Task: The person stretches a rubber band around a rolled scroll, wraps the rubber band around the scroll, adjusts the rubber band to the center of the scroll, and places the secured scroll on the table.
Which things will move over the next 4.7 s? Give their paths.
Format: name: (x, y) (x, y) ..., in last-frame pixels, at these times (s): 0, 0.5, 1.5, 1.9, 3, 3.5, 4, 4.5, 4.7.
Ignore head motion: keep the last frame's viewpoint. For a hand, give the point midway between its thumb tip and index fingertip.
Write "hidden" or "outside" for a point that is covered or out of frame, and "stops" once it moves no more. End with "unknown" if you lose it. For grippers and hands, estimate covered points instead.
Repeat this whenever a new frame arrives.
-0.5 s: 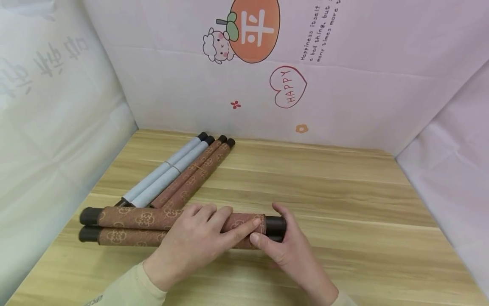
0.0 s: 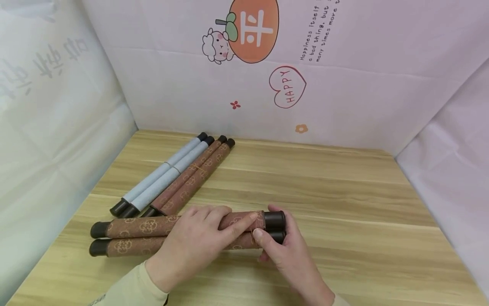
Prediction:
brown patterned rolled scroll: (188, 234) (192, 235) (194, 235) (196, 236) (190, 234) (194, 235) (198, 235) (207, 238) (209, 237)
right hand: (267, 217) (266, 224) (261, 233) (266, 229) (267, 229) (274, 207) (267, 228) stops

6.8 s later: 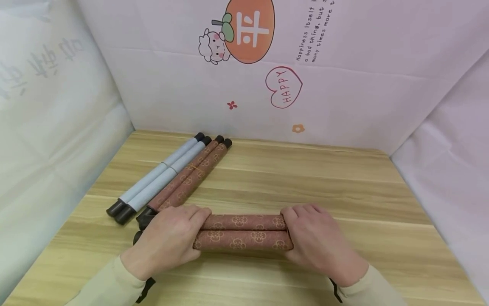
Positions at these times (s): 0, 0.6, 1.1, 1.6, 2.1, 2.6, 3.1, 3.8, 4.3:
brown patterned rolled scroll: (231, 233) (235, 235) (242, 238) (241, 237) (237, 235) (240, 237) (247, 239) (250, 238) (246, 237)
thin yellow rubber band: hidden hidden hidden hidden (274, 234) hidden hidden hidden (263, 234)
left hand: (207, 230) (212, 232) (218, 236) (217, 236) (214, 234) (217, 237) (222, 239) stops
right hand: (291, 232) (276, 238) (261, 244) (263, 238) (282, 236) (275, 237) (258, 241) (255, 238) (274, 238)

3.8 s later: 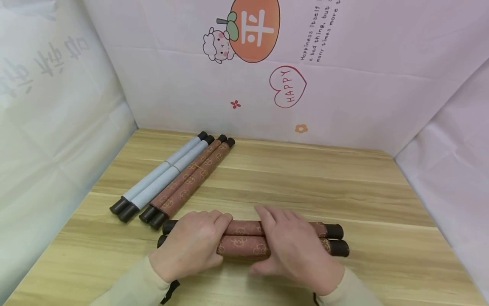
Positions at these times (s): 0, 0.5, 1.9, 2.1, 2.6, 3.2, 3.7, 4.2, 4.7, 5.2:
thin yellow rubber band: hidden (266, 234) hidden hidden (262, 237) (261, 237) stops
left hand: (227, 237) (225, 235) (233, 239) (234, 238) (231, 238) (233, 238) (234, 238) (240, 244) stops
right hand: (258, 238) (277, 238) (254, 245) (252, 243) (264, 242) (258, 240) (259, 243) (262, 243) (258, 239) (257, 238)

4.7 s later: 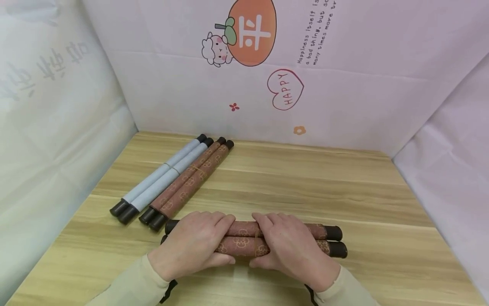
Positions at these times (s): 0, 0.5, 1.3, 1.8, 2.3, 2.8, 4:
brown patterned rolled scroll: (254, 239) (252, 239) (237, 224) (202, 199) (166, 176) (139, 165) (135, 167)
thin yellow rubber band: (256, 239) (256, 239) (243, 224) (207, 197) (171, 174) (143, 163) (140, 163)
left hand: (238, 240) (237, 241) (225, 227) (193, 204) (158, 190) (133, 178) (133, 178)
right hand: (257, 239) (255, 238) (260, 227) (264, 220) (268, 221) (271, 224) (276, 229)

